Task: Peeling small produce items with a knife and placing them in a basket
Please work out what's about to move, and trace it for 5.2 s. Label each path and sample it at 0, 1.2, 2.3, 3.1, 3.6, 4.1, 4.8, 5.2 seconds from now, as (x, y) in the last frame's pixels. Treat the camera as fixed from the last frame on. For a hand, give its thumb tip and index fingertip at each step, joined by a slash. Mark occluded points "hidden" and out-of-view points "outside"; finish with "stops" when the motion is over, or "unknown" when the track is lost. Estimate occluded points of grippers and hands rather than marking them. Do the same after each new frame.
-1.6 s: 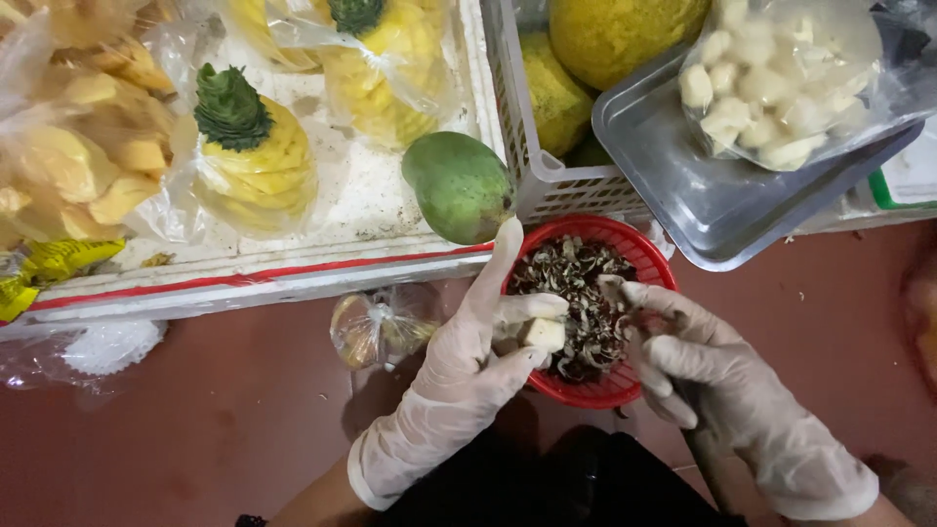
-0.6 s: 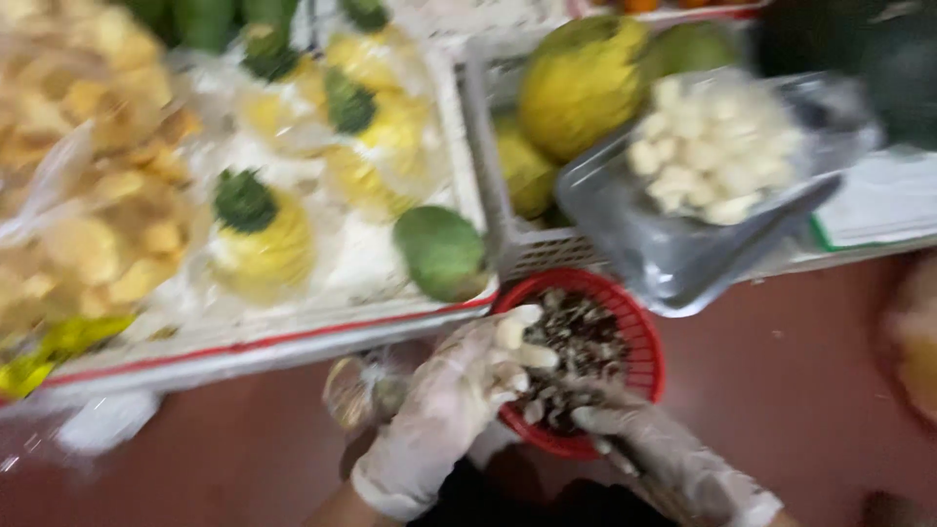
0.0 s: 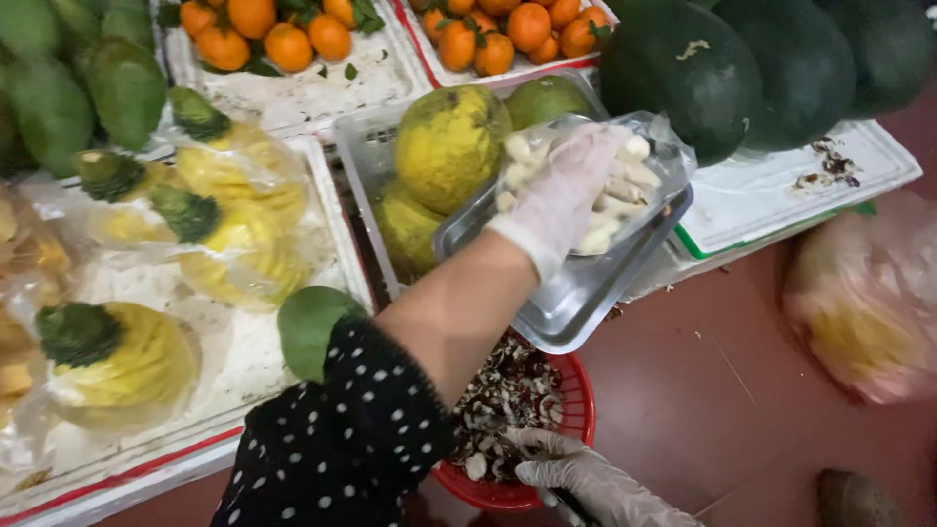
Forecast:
dark-bladed peeling knife: (564, 498) (627, 495) (632, 499) (565, 424) (570, 446) (580, 477) (592, 497) (565, 488)
round water chestnut: hidden hidden hidden hidden hidden (464, 410) (479, 419) (483, 417)
left hand: (607, 150)/(632, 151) (528, 364)/(523, 364) (538, 435)/(529, 420) (432, 427)/(455, 421) (416, 420)/(436, 414) (444, 402)/(470, 388) (453, 422)/(486, 386) (459, 415)/(503, 382)
right hand: (520, 473)/(505, 434) (599, 458)/(583, 441) (594, 449)/(578, 432) (511, 358)/(515, 354) (517, 389)/(515, 377) (542, 434)/(525, 396) (556, 459)/(548, 446) (532, 517)/(516, 405)

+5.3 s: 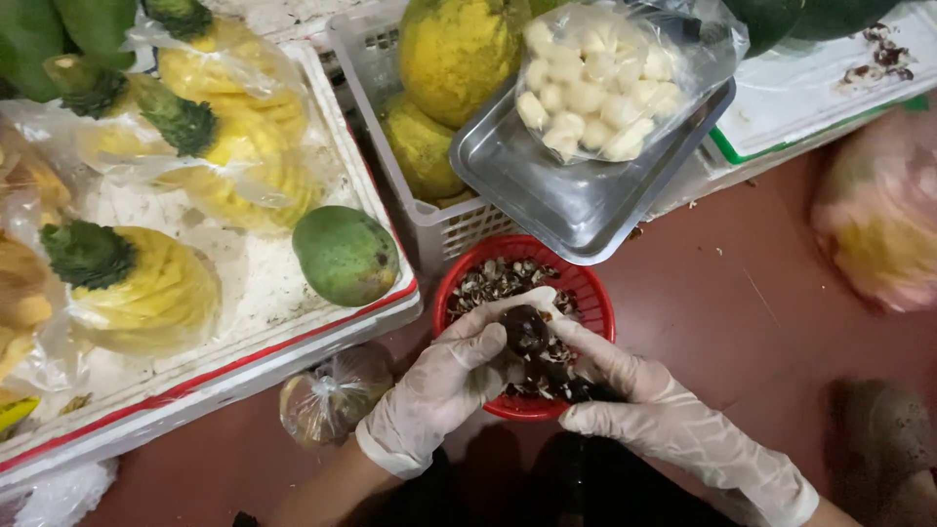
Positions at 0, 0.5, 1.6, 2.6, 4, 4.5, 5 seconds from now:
dark-bladed peeling knife: (603, 392) (649, 403) (605, 377) (606, 380) (607, 389) (626, 399) (597, 368)
round water chestnut: (524, 329) (534, 317) (540, 328) (541, 318) (541, 313) (531, 310) (533, 310)
left hand: (502, 332)/(543, 296) (507, 316)/(554, 276) (523, 327)/(532, 308) (520, 313)/(546, 297) (533, 331)/(532, 292) (512, 318)/(535, 283) (521, 328)/(530, 289)
right hand: (566, 418)/(547, 317) (606, 370)/(596, 303) (577, 405)/(567, 328) (580, 400)/(563, 310) (566, 368)/(559, 309) (592, 382)/(579, 329) (570, 387)/(559, 328)

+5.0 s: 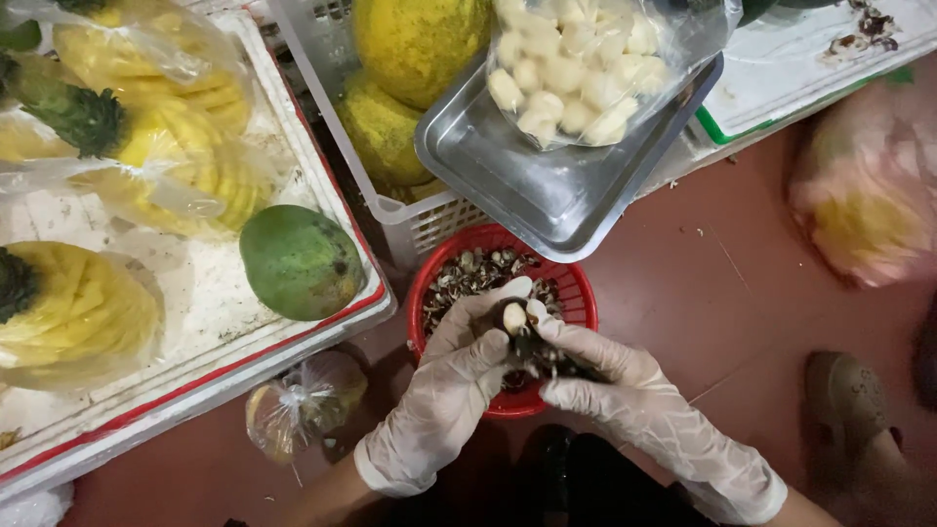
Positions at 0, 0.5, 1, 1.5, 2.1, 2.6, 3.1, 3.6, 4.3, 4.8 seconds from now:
dark-bladed peeling knife: (583, 373) (620, 387) (585, 383) (590, 384) (589, 376) (596, 376) (579, 374) (583, 377) (575, 369) (576, 370)
round water chestnut: (512, 319) (517, 327) (518, 323) (523, 325) (521, 331) (526, 344) (512, 325) (515, 337) (513, 328) (511, 339)
left hand: (499, 342)/(509, 295) (501, 330)/(534, 289) (499, 334)/(538, 293) (506, 343)/(517, 303) (503, 346)/(515, 318) (508, 342)/(542, 315) (499, 331)/(526, 301) (497, 333)/(539, 306) (501, 344)/(532, 301) (502, 353)/(546, 314)
right hand: (554, 396)/(541, 331) (600, 368)/(564, 317) (552, 410)/(544, 304) (562, 413)/(544, 310) (556, 399)/(549, 330) (570, 401)/(552, 334) (552, 393)/(538, 314) (564, 397)/(542, 326) (550, 395)/(538, 326) (559, 390)/(543, 334)

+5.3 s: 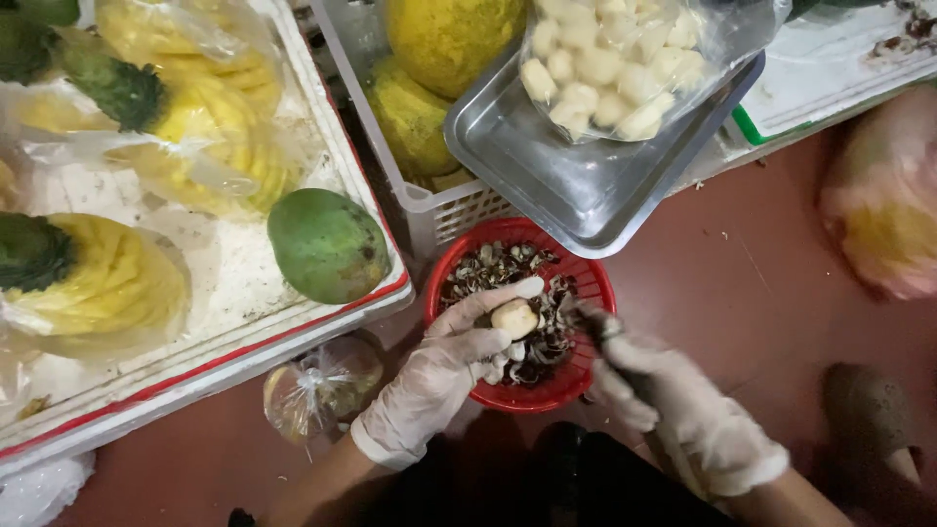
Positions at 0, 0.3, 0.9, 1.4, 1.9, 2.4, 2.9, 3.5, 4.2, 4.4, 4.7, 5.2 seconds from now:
dark-bladed peeling knife: (632, 384) (621, 403) (589, 365) (631, 392) (592, 373) (610, 379) (589, 371) (583, 375) (554, 359) (551, 357) stops
round water chestnut: (512, 318) (513, 316) (524, 329) (529, 332) (529, 329) (527, 327) (520, 320) (506, 337) (469, 317) (459, 322) (459, 338) (464, 322)
left hand: (505, 340)/(531, 286) (508, 338)/(523, 285) (515, 351)/(535, 296) (519, 350)/(542, 291) (522, 358)/(539, 291) (517, 352)/(529, 287) (517, 339)/(531, 287) (502, 352)/(529, 307) (457, 333)/(490, 282) (445, 336)/(486, 290) (439, 343)/(487, 298) (458, 342)/(483, 293)
right hand: (599, 350)/(565, 314) (575, 392)/(565, 298) (564, 393)/(553, 321) (602, 388)/(567, 312) (558, 400)/(556, 320) (582, 386)/(566, 310) (562, 398)/(554, 313) (568, 405)/(549, 338) (531, 389)/(521, 325) (528, 386)/(511, 326) (527, 389)/(508, 331) (519, 380)/(509, 313)

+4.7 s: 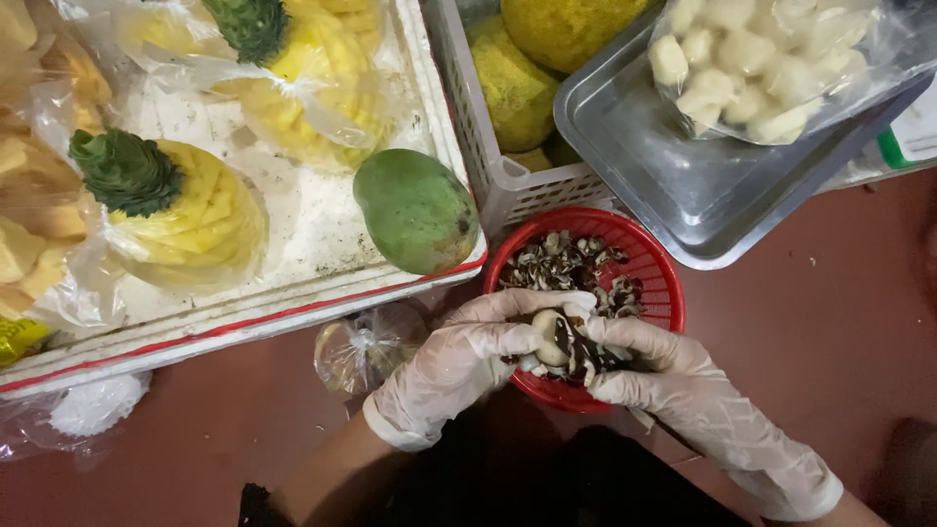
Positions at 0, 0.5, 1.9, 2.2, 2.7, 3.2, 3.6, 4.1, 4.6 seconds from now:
dark-bladed peeling knife: (621, 369) (620, 363) (669, 408) (630, 378) (633, 377) (643, 389) (641, 389) (625, 373) (638, 393)
round water chestnut: (549, 334) (551, 317) (565, 317) (575, 323) (575, 323) (574, 330) (572, 335) (568, 317) (571, 327)
left hand: (533, 336)/(581, 295) (546, 337)/(573, 288) (563, 341)/(581, 289) (567, 354)/(588, 291) (570, 349)/(590, 291) (569, 350)/(595, 295) (563, 351)/(600, 298) (563, 348)/(583, 290) (569, 351)/(594, 292)
right hand: (597, 394)/(582, 330) (588, 384)/(584, 311) (628, 384)/(610, 305) (598, 401)/(596, 312) (600, 400)/(596, 317) (614, 388)/(598, 322) (616, 385)/(609, 339) (597, 393)/(592, 324) (603, 381)/(601, 340)

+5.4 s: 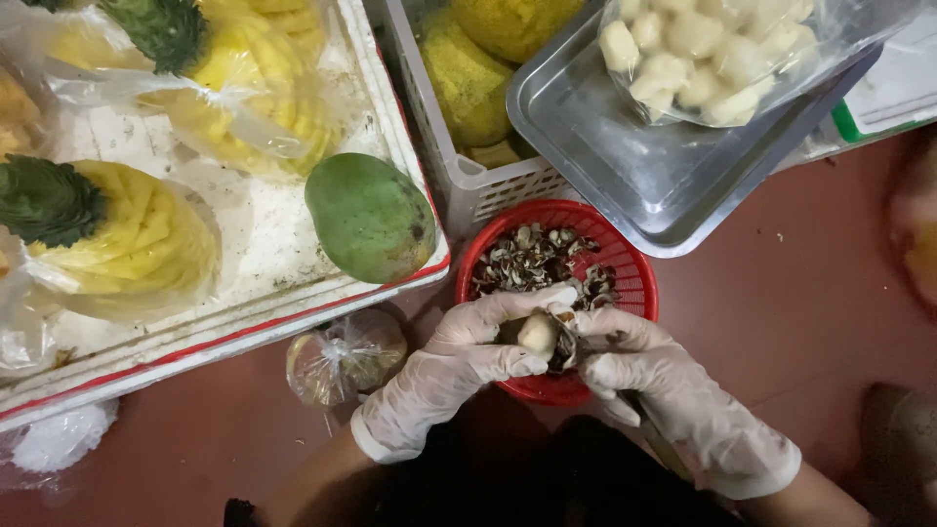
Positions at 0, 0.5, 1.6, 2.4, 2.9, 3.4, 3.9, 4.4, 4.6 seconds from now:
dark-bladed peeling knife: (624, 395) (601, 367) (600, 370) (602, 368) (597, 362) (594, 360) (603, 361) (601, 362) (617, 387)
round water chestnut: (537, 334) (531, 322) (536, 322) (530, 323) (526, 323) (522, 319) (530, 317) stops
left hand: (544, 363)/(562, 292) (534, 351)/(537, 250) (544, 348)/(553, 291) (540, 347)/(547, 293) (537, 345)/(551, 286) (535, 346)/(548, 292) (534, 350)/(554, 282) (540, 351)/(550, 283) (542, 351)/(547, 281)
right hand: (589, 371)/(574, 331) (574, 392)/(567, 302) (573, 391)/(565, 309) (578, 383)/(569, 317) (572, 377)/(565, 315) (568, 387)/(558, 312) (571, 383)/(571, 304) (579, 379)/(573, 319) (578, 369)/(567, 319)

